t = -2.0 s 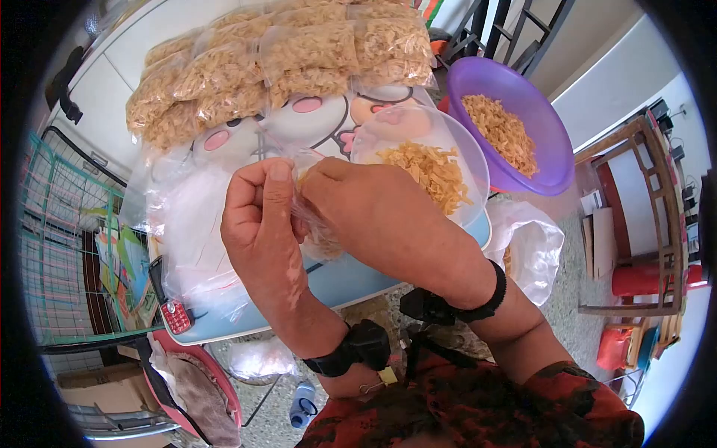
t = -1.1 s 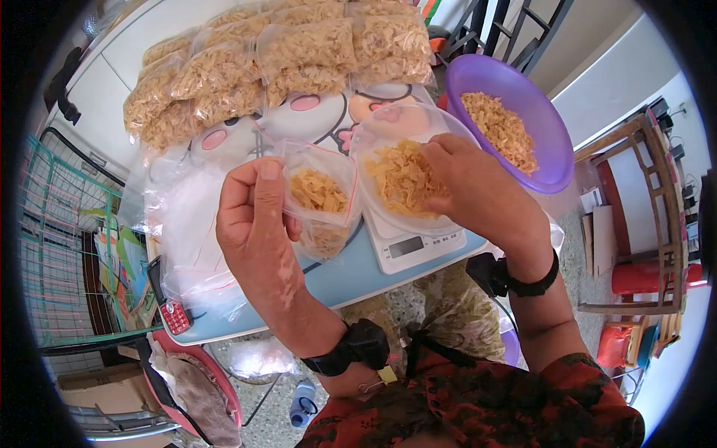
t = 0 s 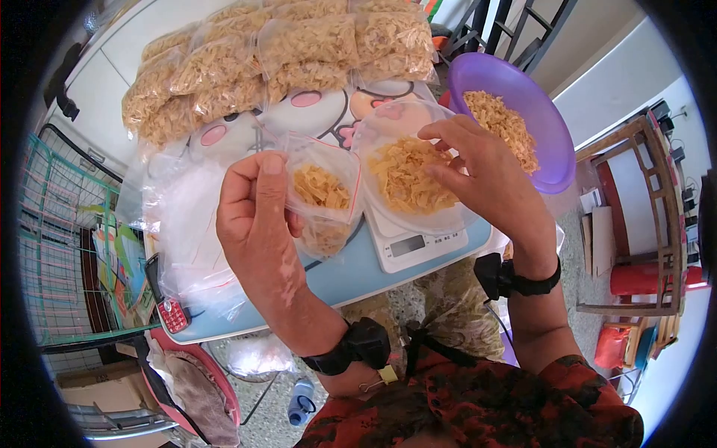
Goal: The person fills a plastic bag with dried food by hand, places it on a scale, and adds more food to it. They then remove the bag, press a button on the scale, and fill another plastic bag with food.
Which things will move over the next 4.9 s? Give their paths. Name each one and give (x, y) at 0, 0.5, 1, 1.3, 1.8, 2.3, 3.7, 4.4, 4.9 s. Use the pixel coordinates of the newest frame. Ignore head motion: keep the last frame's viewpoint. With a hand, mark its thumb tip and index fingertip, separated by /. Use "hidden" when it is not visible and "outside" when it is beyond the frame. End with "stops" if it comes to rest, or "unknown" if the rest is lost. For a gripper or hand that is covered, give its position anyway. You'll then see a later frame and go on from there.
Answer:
right hand: (440, 165)/(434, 139) (428, 193)/(417, 163) (428, 161)/(426, 142) (410, 175)/(402, 135) (391, 181)/(397, 154) (408, 164)/(411, 151) (428, 173)/(419, 154) (438, 166)/(433, 144) (443, 193)/(417, 150)

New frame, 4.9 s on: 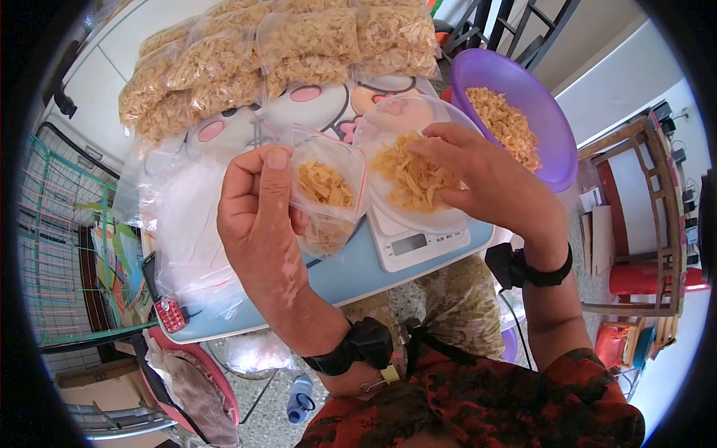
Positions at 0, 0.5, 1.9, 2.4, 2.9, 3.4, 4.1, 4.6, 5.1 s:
clear zip bag of dried food: (327, 195) (327, 195) (327, 193) (331, 190) (331, 198) (331, 206) (323, 220) (321, 224) (309, 220)
handful of dried yellow food strips: hidden (444, 146) (446, 119) (451, 116) (457, 106) (337, 152) (325, 184) (305, 201) (309, 189)
right hand: (446, 191)/(421, 147) (449, 156)/(445, 139) (463, 115)/(455, 104) (468, 114)/(458, 103) (474, 106)/(465, 93) (371, 158)/(357, 133) (340, 193)/(325, 163) (339, 211)/(310, 189) (324, 203)/(325, 178)

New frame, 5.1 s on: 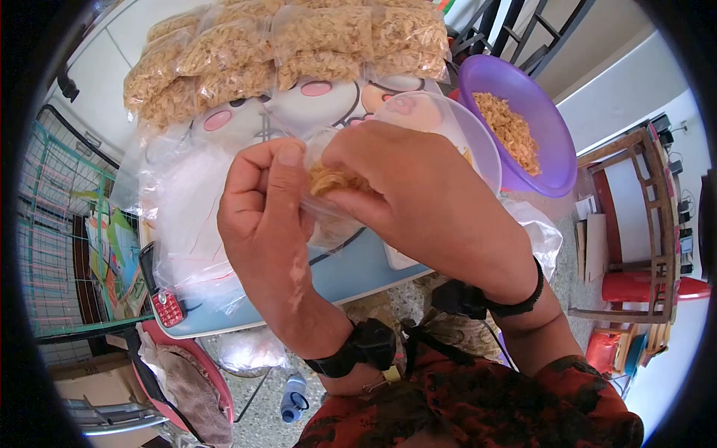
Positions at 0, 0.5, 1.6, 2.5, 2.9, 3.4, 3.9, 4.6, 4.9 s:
clear zip bag of dried food: (330, 211) (325, 211) (300, 197) (296, 195) (305, 189) (309, 189) (324, 178) stops
left hand: (286, 143)/(292, 149) (285, 148)/(294, 153) (245, 156)/(254, 160) (252, 153)/(260, 160) (274, 158)/(276, 161) (246, 156)/(253, 162) (260, 151)/(272, 158) (267, 149)/(274, 150) (266, 149)/(267, 141)
right hand: (346, 194)/(350, 169) (343, 200)/(343, 186) (345, 230)/(323, 191) (343, 238)/(328, 210) (335, 234)/(320, 207) (399, 187)/(376, 156) (430, 168)/(430, 129) (419, 170)/(419, 148) (414, 169)/(416, 149)

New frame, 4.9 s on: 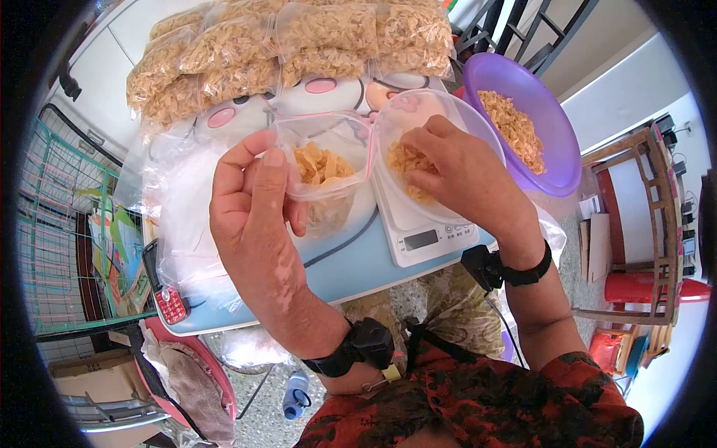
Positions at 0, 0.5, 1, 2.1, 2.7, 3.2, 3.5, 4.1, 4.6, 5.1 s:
clear zip bag of dried food: (325, 175) (324, 176) (325, 178) (326, 178) (332, 176) (314, 188) (310, 197) (300, 191) (301, 183) (316, 176)
handful of dried yellow food strips: hidden hidden hidden (475, 107) (455, 83) (316, 165) (300, 168) hidden hidden hidden
left hand: (270, 147)/(271, 138) (271, 144)/(276, 152) (267, 145)/(276, 157) (268, 142)/(277, 155) (276, 140)/(285, 153) (266, 144)/(279, 153) (272, 146)/(282, 154) (261, 148)/(269, 156) (237, 153)/(246, 160) (251, 142)/(260, 151)
right hand: (419, 167)/(421, 147) (449, 148)/(455, 143) (445, 147)/(446, 134) (497, 114)/(483, 98) (486, 96)/(459, 72) (343, 172)/(332, 145) (317, 181)/(332, 168) (329, 239)/(313, 207) (433, 143)/(416, 113) (418, 176)/(409, 139)

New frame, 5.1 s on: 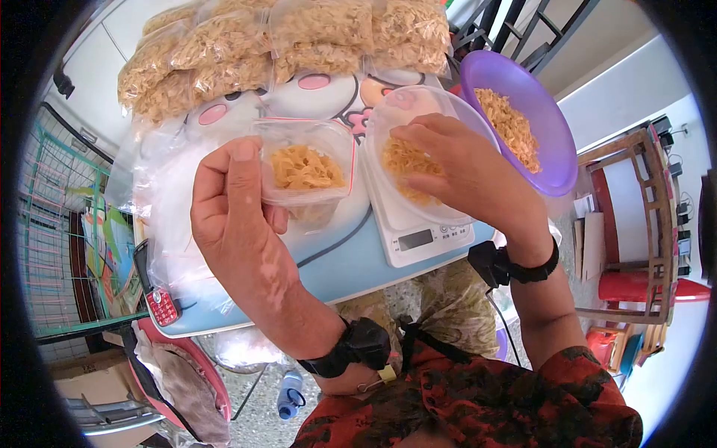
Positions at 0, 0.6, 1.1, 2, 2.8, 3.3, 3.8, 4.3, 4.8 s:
clear zip bag of dried food: (308, 175) (304, 177) (314, 177) (332, 175) (305, 187) (305, 176) (311, 174) stops
handful of dried yellow food strips: hidden (428, 142) (454, 128) (418, 99) (287, 154) hidden hidden hidden hidden
left hand: (240, 140)/(250, 149) (234, 143)/(247, 150) (247, 139)/(259, 149) (276, 136)/(288, 139) (250, 148)/(267, 147) (237, 148)/(252, 148) (244, 143)/(259, 145) stops
right hand: (414, 175)/(405, 136) (421, 154)/(420, 138) (457, 122)/(450, 116) (427, 98)/(412, 70) (326, 184)/(315, 173) (382, 144)/(347, 134) (391, 174)/(363, 165) (453, 181)/(459, 178) (458, 143)/(462, 146)

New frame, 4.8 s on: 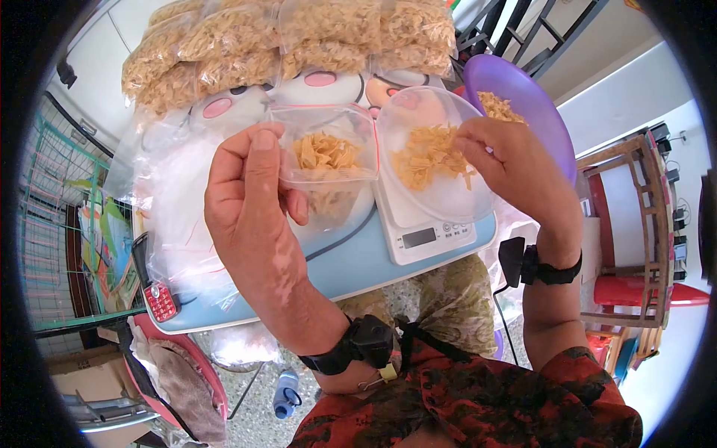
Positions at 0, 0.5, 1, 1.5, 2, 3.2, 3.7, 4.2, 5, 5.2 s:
clear zip bag of dried food: (327, 166) (326, 166) (328, 165) (328, 164) hidden (327, 165) (327, 165) (325, 165) (346, 166) (343, 167)
handful of dried yellow food strips: hidden hidden hidden hidden hidden hidden (414, 156) (450, 124) (457, 81) (392, 91)
right hand: (466, 143)/(469, 146) (472, 120)/(458, 113) (450, 151)/(446, 126) (430, 164)/(428, 149) (437, 174)/(435, 138) (436, 171)/(435, 127) (419, 170)/(415, 147) (452, 130)/(448, 116) (470, 91)/(455, 56) (399, 109)/(386, 69)

